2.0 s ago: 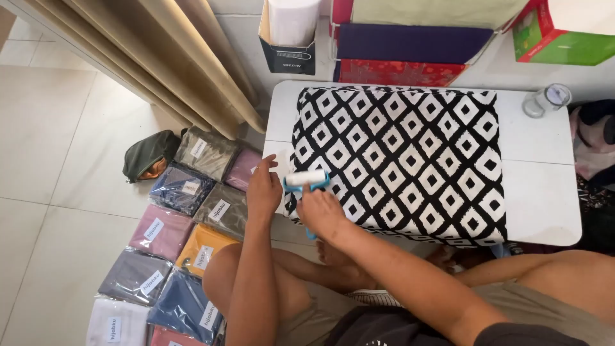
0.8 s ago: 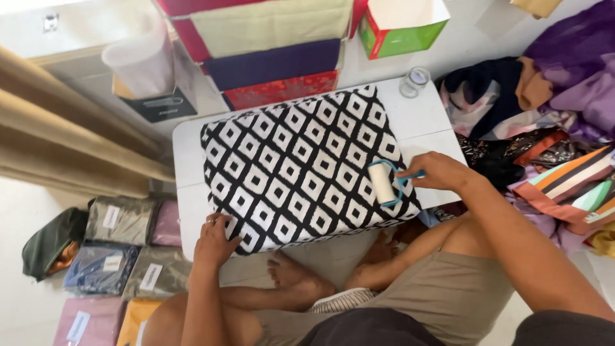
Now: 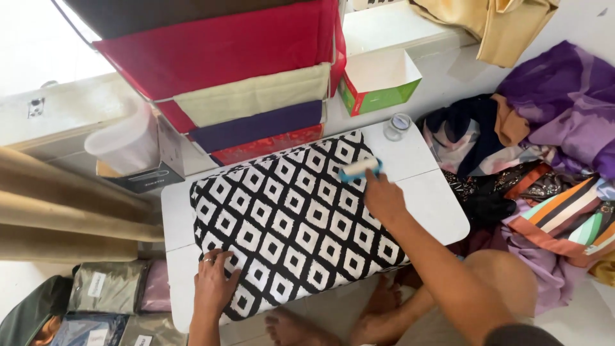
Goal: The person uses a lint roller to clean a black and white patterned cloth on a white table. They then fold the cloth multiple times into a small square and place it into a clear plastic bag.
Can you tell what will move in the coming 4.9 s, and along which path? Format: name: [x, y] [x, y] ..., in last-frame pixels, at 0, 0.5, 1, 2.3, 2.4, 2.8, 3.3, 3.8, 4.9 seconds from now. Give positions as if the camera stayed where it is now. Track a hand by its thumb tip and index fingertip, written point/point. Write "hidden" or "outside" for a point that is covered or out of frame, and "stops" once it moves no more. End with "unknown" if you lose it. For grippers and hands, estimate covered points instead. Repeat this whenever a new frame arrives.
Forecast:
blue lint roller: [362, 172] [356, 156] [371, 257] [333, 262] [323, 240] [292, 147] [299, 218] [284, 223] [258, 220]
left hand: [238, 272]/[230, 254] [237, 271]/[230, 255] [240, 285]/[232, 249] [243, 282]/[230, 253] [242, 281]/[230, 253] [234, 274]/[225, 253] [236, 272]/[227, 252] [237, 272]/[228, 257] [220, 269]/[210, 251]
right hand: [372, 188]/[371, 169] [363, 174]/[362, 155] [383, 281]/[379, 255] [345, 287]/[341, 260] [330, 265]/[331, 238] [296, 163]/[297, 149] [311, 239]/[309, 216] [291, 244]/[293, 223] [259, 240]/[264, 225]

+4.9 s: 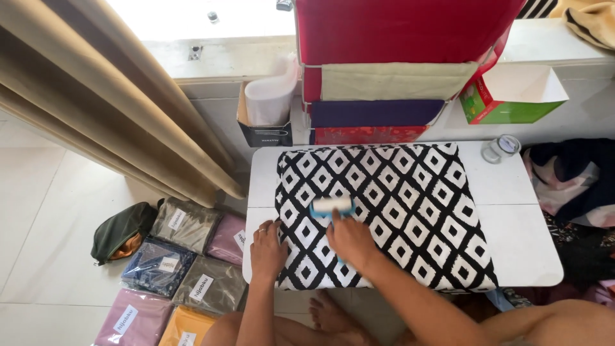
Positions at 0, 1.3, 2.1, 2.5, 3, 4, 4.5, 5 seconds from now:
blue lint roller: [332, 209] [296, 156] [293, 275] [476, 136] [501, 87] [518, 104] stops
black and white patterned cloth: [380, 216] [380, 216] [380, 216] [380, 216] [380, 216] [380, 216] [365, 221] [361, 220]
left hand: [284, 244]/[278, 223] [270, 234]/[266, 216] [264, 242]/[260, 226] [304, 268]/[305, 245] [288, 218]/[280, 200] [282, 176]/[273, 155] [282, 169]/[271, 159] [274, 171]/[271, 167]
right hand: [331, 228]/[336, 215] [292, 170]/[297, 160] [294, 290]/[303, 290] [505, 175]/[512, 136] [528, 94]/[543, 83] [422, 143]/[436, 146] [428, 162]/[441, 147] [437, 161]/[437, 151]

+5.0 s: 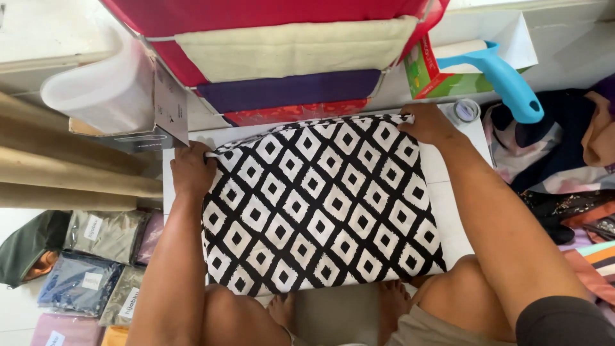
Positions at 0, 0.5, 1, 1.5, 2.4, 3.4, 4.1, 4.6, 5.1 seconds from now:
blue lint roller: [483, 62] [483, 62] [483, 62] [483, 62] [483, 62] [483, 62] [483, 62] [483, 62] [513, 20]
black and white patterned cloth: [319, 204] [324, 224] [318, 247] [319, 242] [315, 241] [319, 205] stops
left hand: [212, 158]/[208, 153] [201, 194]/[197, 184] [193, 266]/[186, 259] [200, 293]/[209, 278] [283, 236]/[258, 203] [281, 163]/[256, 135] [261, 169]/[238, 140] [246, 191]/[241, 160] [251, 230]/[245, 224]
right hand: [399, 127]/[400, 115] [430, 154]/[427, 146] [432, 215]/[429, 207] [435, 237]/[427, 230] [370, 229]/[373, 190] [365, 158]/[368, 122] [364, 156]/[370, 120] [369, 169]/[384, 157] [524, 73]/[566, 26]

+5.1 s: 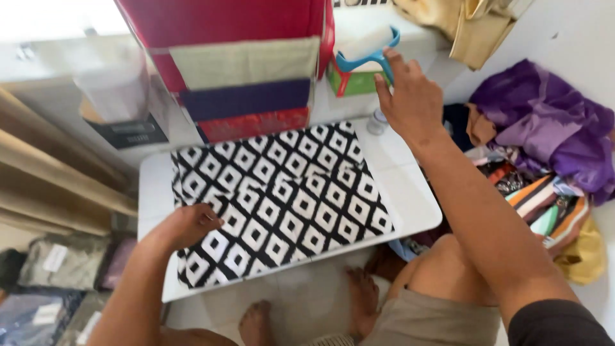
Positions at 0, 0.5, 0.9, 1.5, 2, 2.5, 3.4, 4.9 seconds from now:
blue lint roller: [370, 53] [344, 192] [359, 183] [200, 219] [210, 217] [345, 191] [231, 245] [328, 235]
left hand: [217, 224]/[210, 223] [203, 252]/[194, 243] [192, 238]/[183, 237] [174, 230]/[169, 220] [187, 240]/[190, 228] [196, 249]/[189, 232] [177, 234]/[185, 222] [187, 241]/[176, 234]
right hand: [380, 76]/[389, 49] [368, 194]/[354, 185] [382, 178]/[367, 173] [221, 213]/[201, 211] [228, 213]/[210, 211] [367, 192]/[349, 184] [251, 240]/[234, 239] [351, 233]/[334, 230]

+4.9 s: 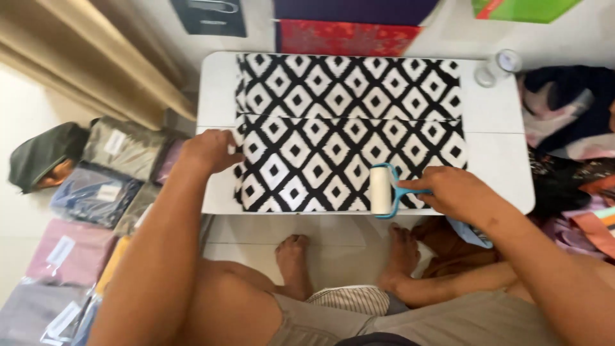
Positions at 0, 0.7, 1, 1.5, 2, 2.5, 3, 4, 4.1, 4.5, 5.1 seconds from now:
blue lint roller: [388, 190] [274, 184] [366, 109] [456, 113] [326, 112] [254, 107] [258, 82] [433, 87] [448, 89] [434, 114] [437, 98]
left hand: [240, 158]/[230, 149] [248, 146]/[253, 120] [257, 142]/[271, 116] [254, 129]/[257, 118] [240, 127]/[243, 119] [229, 113]/[239, 98] [235, 126]/[246, 122] [237, 127]/[242, 124] [237, 127]/[241, 124] [246, 124]/[254, 116] [248, 133]/[255, 120]
right hand: [422, 198]/[401, 189] [304, 180]/[288, 171] [395, 107]/[379, 97] [489, 117]/[474, 102] [353, 110]/[332, 104] [280, 108]/[261, 102] [283, 78]/[266, 71] [463, 84]/[452, 80] [474, 87]/[467, 84] [455, 115]/[450, 111] [455, 111]/[455, 101]

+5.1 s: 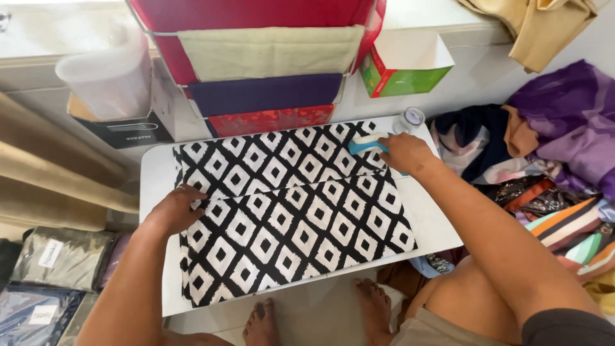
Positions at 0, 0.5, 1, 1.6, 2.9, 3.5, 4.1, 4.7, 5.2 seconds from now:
blue lint roller: [368, 144] [381, 170] [360, 185] [373, 181] [209, 219] [325, 201] [380, 197] [204, 253] [329, 236]
left hand: [199, 211]/[205, 197] [193, 221]/[195, 205] [192, 230]/[193, 211] [193, 226]/[193, 216] [181, 208]/[188, 200] [194, 236]/[203, 224] [182, 232]/[195, 229] [172, 237]/[187, 222] [201, 263]/[198, 228]
right hand: [385, 153]/[383, 143] [397, 169]/[393, 159] [387, 185]/[368, 178] [407, 184]/[383, 174] [237, 214]/[217, 211] [357, 205]/[341, 197] [415, 196]/[392, 189] [236, 248]/[216, 247] [363, 241]/[346, 234]

